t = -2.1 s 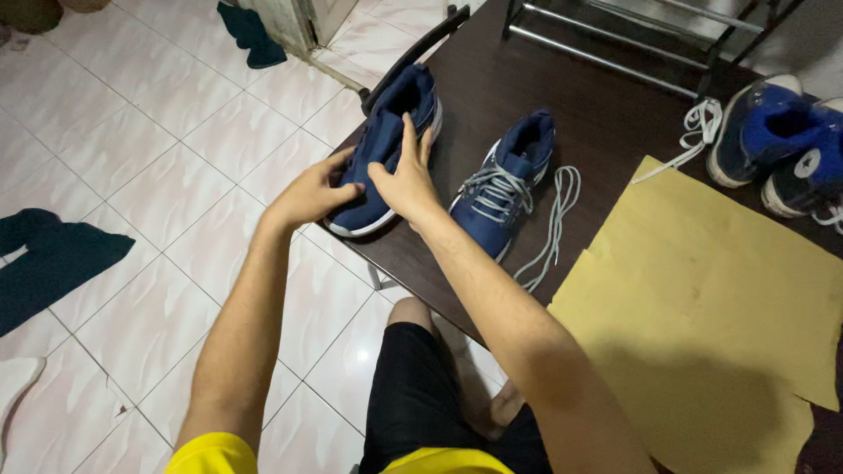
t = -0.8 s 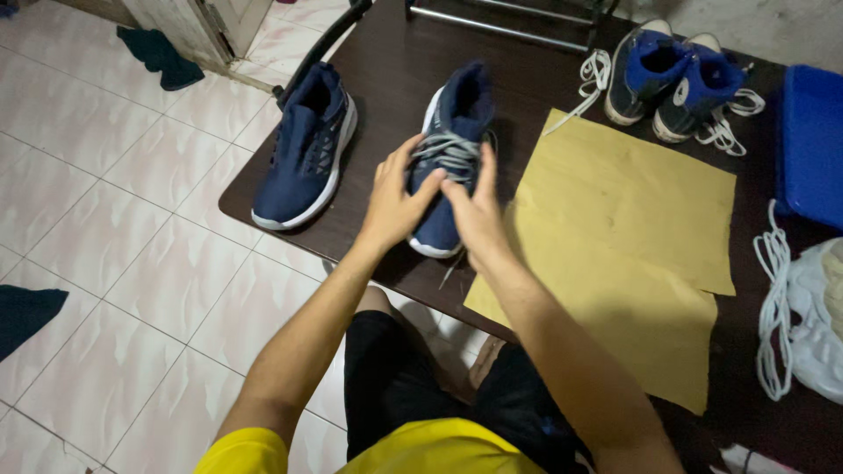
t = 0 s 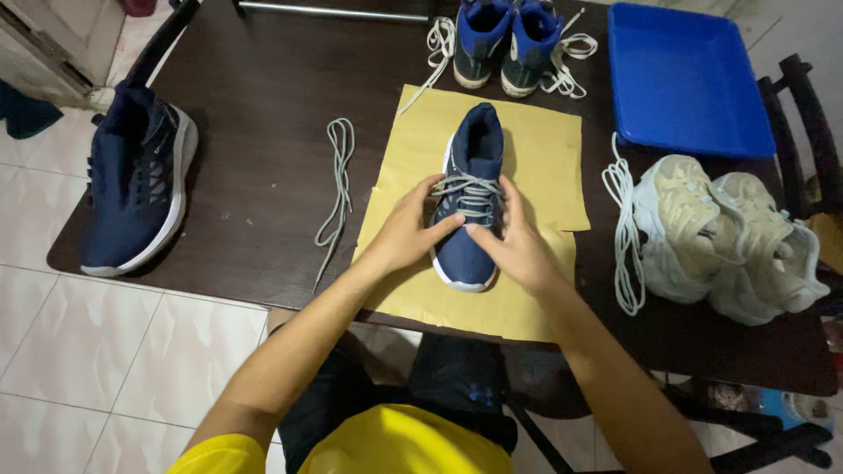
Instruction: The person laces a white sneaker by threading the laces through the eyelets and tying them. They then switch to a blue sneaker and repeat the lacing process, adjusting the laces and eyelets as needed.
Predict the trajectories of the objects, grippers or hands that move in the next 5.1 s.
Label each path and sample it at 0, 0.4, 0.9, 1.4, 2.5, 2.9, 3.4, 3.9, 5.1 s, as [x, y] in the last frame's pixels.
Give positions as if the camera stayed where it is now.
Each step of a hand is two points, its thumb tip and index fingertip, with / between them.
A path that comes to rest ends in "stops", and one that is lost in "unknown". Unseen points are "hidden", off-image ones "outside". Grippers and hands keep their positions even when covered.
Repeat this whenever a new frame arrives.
left hand: [462, 221]/[443, 174] [459, 182]/[466, 165] [406, 140]/[409, 135] [402, 147]/[402, 131] [473, 195]/[474, 175] [466, 180]/[461, 174] [321, 97]/[343, 120] [265, 91]/[267, 81] [431, 173]/[430, 177]
right hand: [474, 225]/[505, 174] [496, 153]/[486, 155] [493, 158]/[488, 164] [494, 158]/[492, 163] [498, 156]/[489, 162] [497, 156]/[488, 162] [496, 156]/[487, 163] [495, 155]/[486, 160] [623, 142]/[619, 134]

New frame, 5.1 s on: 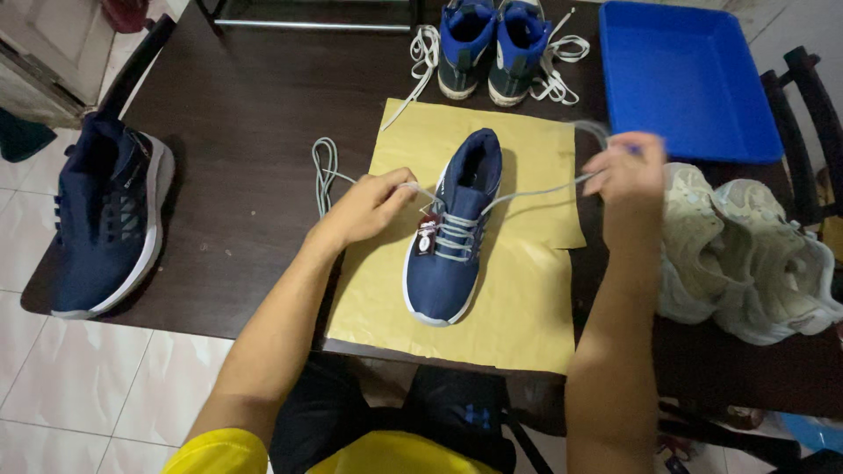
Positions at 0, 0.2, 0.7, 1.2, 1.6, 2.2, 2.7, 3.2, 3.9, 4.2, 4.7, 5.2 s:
grey shoelace: [456, 226] [453, 227] [462, 240] [465, 239] [460, 247] [450, 231] [462, 245] [455, 230] [451, 232] [454, 237] [456, 241] [442, 229]
left hand: [411, 194]/[411, 196] [377, 192]/[388, 174] [471, 224]/[468, 210] [452, 243]/[443, 235] [476, 241]/[472, 220] [428, 195]/[426, 199] [464, 244]/[461, 235] [426, 195]/[428, 170] [375, 156]/[373, 135] [440, 204]/[435, 198] [436, 203]/[447, 192] [421, 186]/[435, 183]
right hand: [614, 156]/[610, 146] [573, 160]/[571, 156] [488, 189]/[482, 190] [490, 187]/[485, 191] [489, 190]/[481, 189] [485, 187]/[480, 187] [487, 185]/[480, 187] [486, 185]/[477, 186] [486, 187]/[478, 185] [478, 201]/[477, 199] [460, 220]/[465, 209] [487, 214]/[486, 221]

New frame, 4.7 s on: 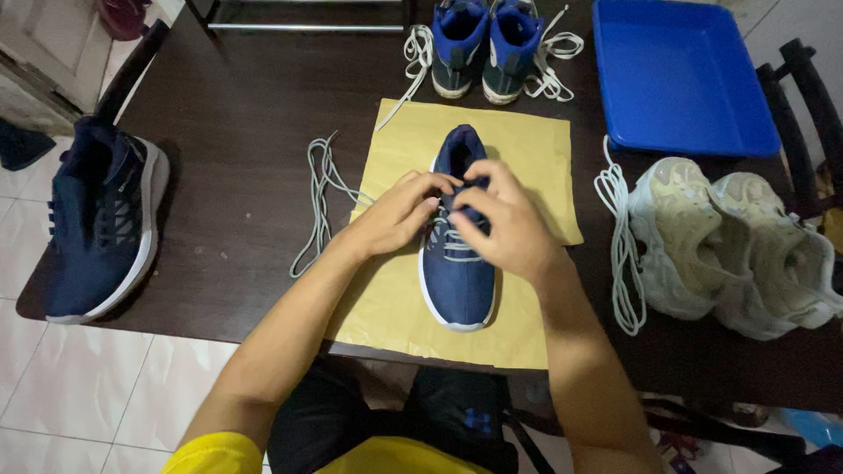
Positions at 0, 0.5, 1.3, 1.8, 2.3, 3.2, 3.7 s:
navy sneaker with grey laces: [458, 229] [438, 229] [438, 230] [439, 229] [436, 231] [439, 227] [444, 228]
grey shoelace: [453, 241] [439, 229] [442, 233] [444, 233] [437, 235] [446, 245] [451, 243]
left hand: [433, 203]/[444, 191] [418, 185]/[432, 183] [418, 203]/[436, 189] [424, 201]/[437, 188] [420, 193]/[433, 187] [451, 236]/[450, 216] [453, 236]/[444, 223]
right hand: [457, 219]/[462, 208] [484, 212]/[483, 220] [478, 211]/[483, 209] [521, 176]/[532, 158] [448, 221]/[455, 208] [477, 223]/[482, 221] [472, 197]/[470, 198]

